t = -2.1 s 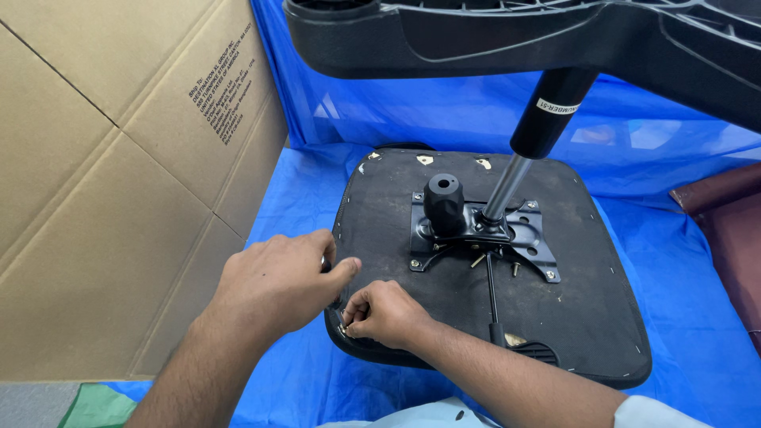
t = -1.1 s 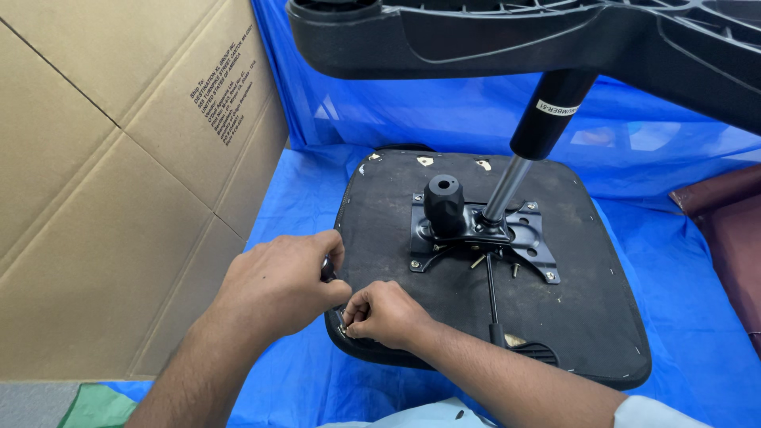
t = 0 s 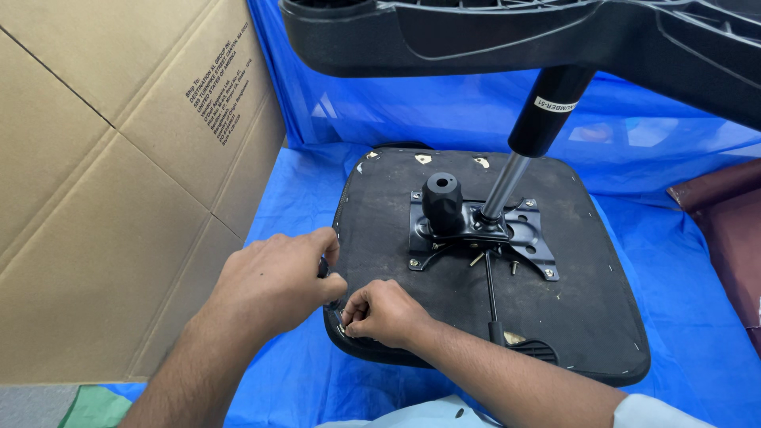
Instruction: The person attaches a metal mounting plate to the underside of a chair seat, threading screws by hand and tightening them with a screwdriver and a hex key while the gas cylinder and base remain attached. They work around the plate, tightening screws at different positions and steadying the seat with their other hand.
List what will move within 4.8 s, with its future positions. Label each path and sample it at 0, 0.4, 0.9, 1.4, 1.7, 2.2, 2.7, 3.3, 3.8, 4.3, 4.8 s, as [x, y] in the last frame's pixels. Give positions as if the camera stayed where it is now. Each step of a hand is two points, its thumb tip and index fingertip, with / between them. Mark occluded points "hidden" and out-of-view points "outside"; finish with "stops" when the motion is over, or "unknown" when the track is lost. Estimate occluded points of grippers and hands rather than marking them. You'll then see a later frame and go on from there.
left hand: [330, 286]/[323, 263] [330, 283]/[325, 265] [327, 289]/[317, 268] [334, 283]/[327, 261] [337, 279]/[330, 263] [332, 285]/[327, 266] [329, 283]/[322, 265] [328, 270]/[315, 275] [327, 289]/[318, 275] [327, 305]/[318, 289] [323, 265]/[309, 265]
right hand: [350, 331]/[352, 327] [350, 331]/[352, 327] [349, 332]/[351, 327] [351, 331]/[351, 327] [351, 331]/[351, 327] [351, 331]/[352, 327] [350, 331]/[352, 327] [351, 332]/[352, 326] [351, 332]/[352, 327] [353, 333]/[351, 327] [434, 279]/[430, 268]

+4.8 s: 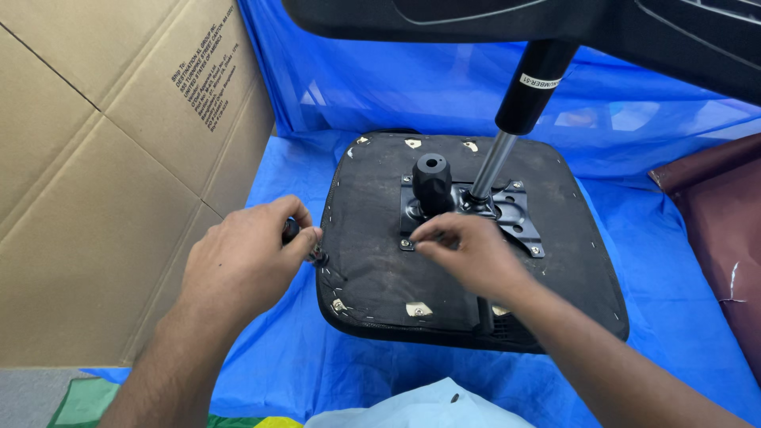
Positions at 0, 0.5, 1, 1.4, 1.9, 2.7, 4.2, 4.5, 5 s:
screwdriver with clear and black handle: [312, 250] [340, 257] [338, 260] [336, 220] [368, 241] [371, 228] stops
small metal screw: hidden hidden hidden [500, 225] [472, 204] [423, 233] [374, 203] [358, 168] [331, 119]
left hand: [312, 236]/[298, 238] [344, 239]/[328, 237] [342, 243]/[323, 239] [335, 220]/[333, 211] [372, 258]/[357, 226] [418, 242]/[421, 237] [377, 222]/[378, 217] [364, 188]/[367, 185] [339, 137]/[340, 136]
right hand: [422, 252]/[418, 242] [504, 249]/[505, 239] [499, 249]/[499, 238] [504, 228]/[503, 221] [474, 215]/[475, 195] [423, 246]/[438, 223] [482, 103]/[498, 95] [488, 96]/[508, 98] [475, 88]/[495, 89]

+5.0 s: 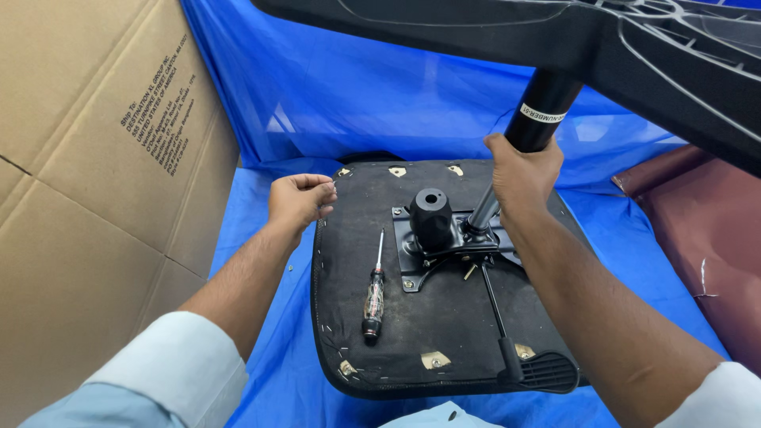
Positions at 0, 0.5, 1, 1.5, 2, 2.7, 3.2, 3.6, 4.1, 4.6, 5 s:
screwdriver with clear and black handle: [375, 297] [375, 297] [375, 297] [375, 297] [375, 297] [361, 267] [320, 151] [323, 140] [332, 140] stops
small metal screw: [333, 185] [343, 165] [341, 166] [343, 165] [343, 165] [343, 165] [343, 165] [343, 169] stops
left hand: [330, 186]/[331, 184] [335, 164]/[339, 164] [336, 172]/[333, 174] [333, 159]/[328, 166] [383, 282]/[352, 246] [358, 285]/[352, 257] [320, 140]/[310, 145] [324, 122]/[309, 122] [334, 120]/[320, 120] [332, 119]/[317, 120] [341, 116]/[322, 117]

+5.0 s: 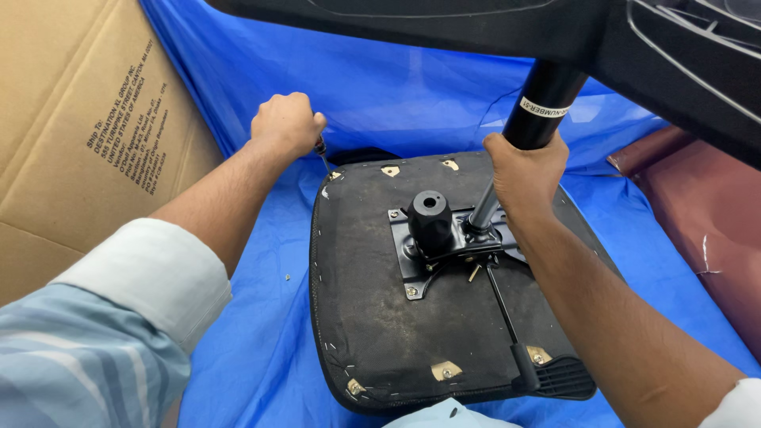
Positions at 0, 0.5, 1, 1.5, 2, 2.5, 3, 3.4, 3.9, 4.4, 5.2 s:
left hand: [323, 119]/[302, 121] [335, 113]/[314, 110] [330, 115]/[312, 108] [335, 120]/[318, 111] [333, 131]/[321, 112] [336, 126]/[320, 107] [336, 117]/[318, 111] [331, 115]/[309, 108] [324, 118]/[303, 112] [325, 118]/[309, 110] [330, 112]/[314, 107]

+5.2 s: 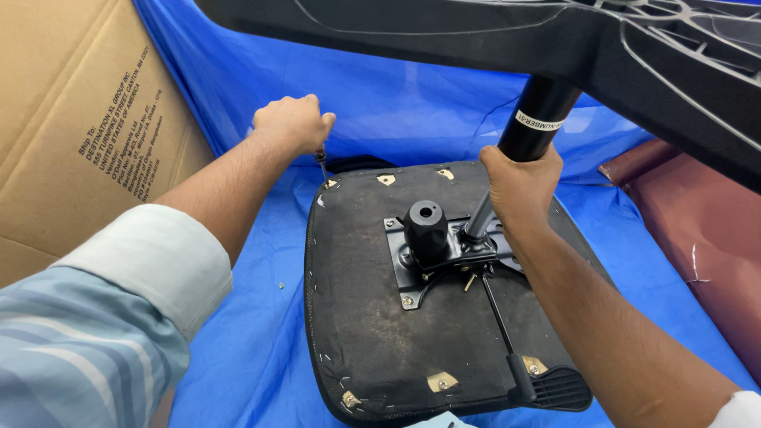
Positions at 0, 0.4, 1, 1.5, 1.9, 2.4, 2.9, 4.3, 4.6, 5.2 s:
left hand: [326, 121]/[311, 115] [329, 121]/[309, 118] [318, 127]/[303, 117] [320, 127]/[303, 118] [322, 128]/[305, 115] [319, 123]/[301, 121] [320, 134]/[305, 124] [330, 138]/[319, 126] stops
right hand: [486, 153]/[505, 151] [484, 152]/[502, 154] [458, 232]/[471, 217] [450, 223]/[473, 212] stops

